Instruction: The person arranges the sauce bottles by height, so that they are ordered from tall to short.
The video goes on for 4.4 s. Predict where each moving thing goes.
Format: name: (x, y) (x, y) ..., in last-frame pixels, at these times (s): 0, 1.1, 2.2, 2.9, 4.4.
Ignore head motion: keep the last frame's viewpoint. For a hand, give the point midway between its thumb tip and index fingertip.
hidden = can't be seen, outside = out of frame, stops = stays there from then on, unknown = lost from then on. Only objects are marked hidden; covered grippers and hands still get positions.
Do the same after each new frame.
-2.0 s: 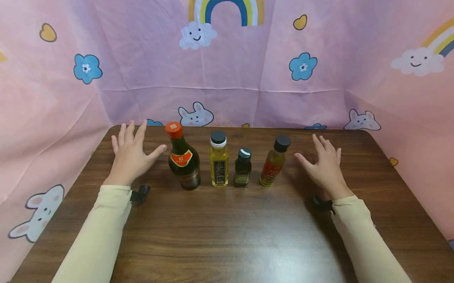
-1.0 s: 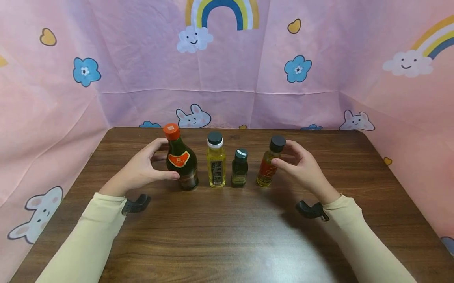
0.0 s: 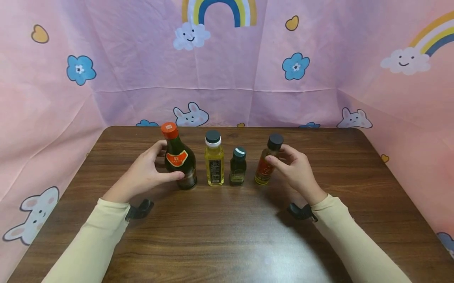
tall green bottle with red cap: (179, 160) (176, 152) (177, 128) stops
left hand: (172, 160) (170, 152) (171, 127) (171, 128) (161, 138)

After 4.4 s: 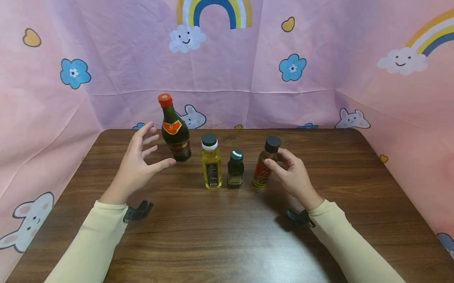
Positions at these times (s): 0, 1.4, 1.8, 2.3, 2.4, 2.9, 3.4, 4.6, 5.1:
square yellow oil bottle with black label: (211, 163) (211, 163) (211, 163) (211, 163) (211, 163) (212, 163) (212, 164) (208, 135) (214, 132)
left hand: (156, 141) (200, 162) (201, 163) (202, 164) (203, 166) (204, 167) (204, 167) (200, 137) (204, 131)

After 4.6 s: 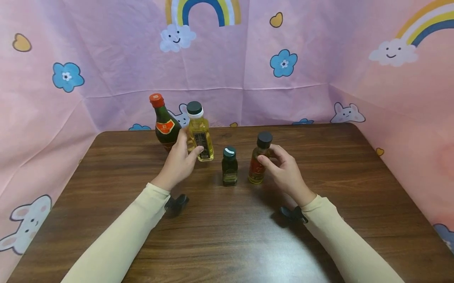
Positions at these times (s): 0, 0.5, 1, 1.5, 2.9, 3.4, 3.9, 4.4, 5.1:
oil bottle with red label and black cap: (260, 159) (259, 159) (259, 158) (258, 157) (264, 153) (265, 137) (241, 132) (234, 134) (234, 134)
right hand: (252, 152) (252, 152) (252, 152) (251, 151) (258, 147) (259, 131) (234, 126) (227, 129) (242, 126)

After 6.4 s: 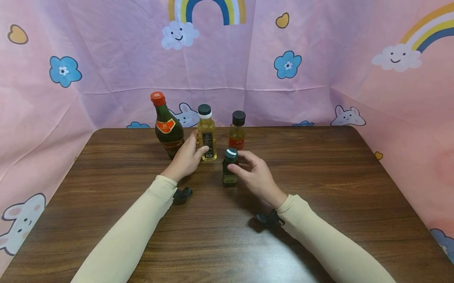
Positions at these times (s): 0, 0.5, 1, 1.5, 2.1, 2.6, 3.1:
small dark green bottle: (230, 167) (230, 168) (230, 167) (245, 161) (269, 145) (266, 142) (264, 142)
right hand: (222, 160) (221, 159) (221, 159) (236, 152) (263, 136) (259, 134) (256, 134)

